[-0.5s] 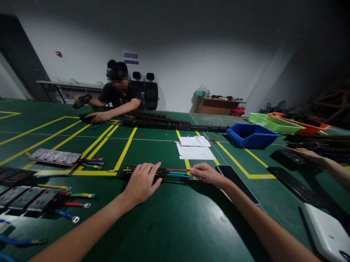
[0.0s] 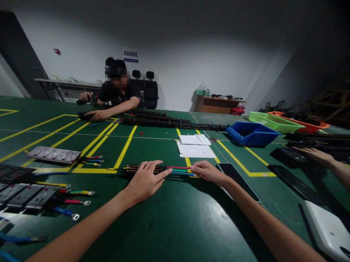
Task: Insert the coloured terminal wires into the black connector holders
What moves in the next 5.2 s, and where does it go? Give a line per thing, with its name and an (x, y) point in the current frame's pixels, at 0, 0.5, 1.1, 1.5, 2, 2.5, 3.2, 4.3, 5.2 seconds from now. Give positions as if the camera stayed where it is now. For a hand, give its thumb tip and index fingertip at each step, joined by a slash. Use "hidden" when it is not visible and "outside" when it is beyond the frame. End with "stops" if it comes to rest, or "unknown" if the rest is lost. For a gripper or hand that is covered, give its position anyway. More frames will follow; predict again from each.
left hand: (162, 178)/(171, 170) (163, 179)/(172, 169) (162, 178)/(169, 169) (162, 177)/(168, 163) (162, 176)/(162, 161) (161, 174)/(157, 167) stops
right hand: (190, 166)/(198, 174) (190, 166)/(198, 174) (189, 166)/(197, 174) (189, 166)/(197, 174) (190, 166)/(197, 174) (191, 166)/(196, 171) (189, 163)/(193, 169) (192, 167)/(198, 173) (191, 166)/(193, 172)

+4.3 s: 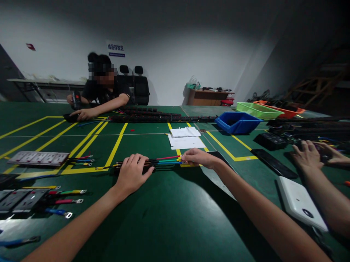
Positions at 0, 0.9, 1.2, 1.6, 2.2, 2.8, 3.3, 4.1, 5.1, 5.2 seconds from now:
right hand: (181, 158)/(187, 163) (180, 157)/(183, 163) (183, 163)/(184, 167) (181, 161)/(184, 165) (178, 155)/(181, 162) (177, 152)/(180, 157) stops

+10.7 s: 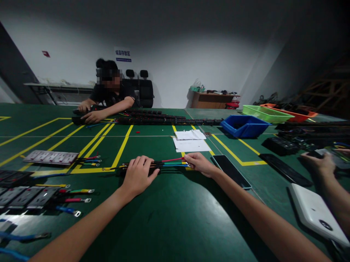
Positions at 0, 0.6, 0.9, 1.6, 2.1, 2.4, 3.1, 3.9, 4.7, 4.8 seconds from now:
right hand: (184, 156)/(184, 163) (184, 156)/(184, 163) (184, 156)/(183, 163) (183, 156)/(184, 163) (184, 156)/(183, 163) (183, 156)/(182, 163) (172, 149)/(173, 153) (163, 160)/(164, 164) (181, 165)/(178, 165) (185, 163)/(182, 165)

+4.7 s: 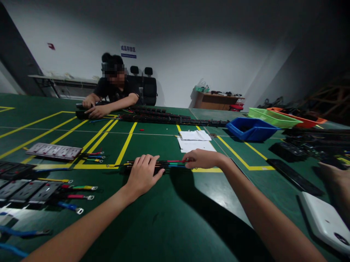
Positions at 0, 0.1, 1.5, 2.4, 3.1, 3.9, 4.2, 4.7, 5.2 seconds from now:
right hand: (187, 165)/(183, 166) (191, 164)/(188, 166) (187, 160)/(197, 165) (190, 157)/(191, 157) (185, 161)/(187, 163) (186, 156)/(195, 165) (185, 155)/(195, 164) (191, 157)/(197, 163) (190, 158)/(196, 165)

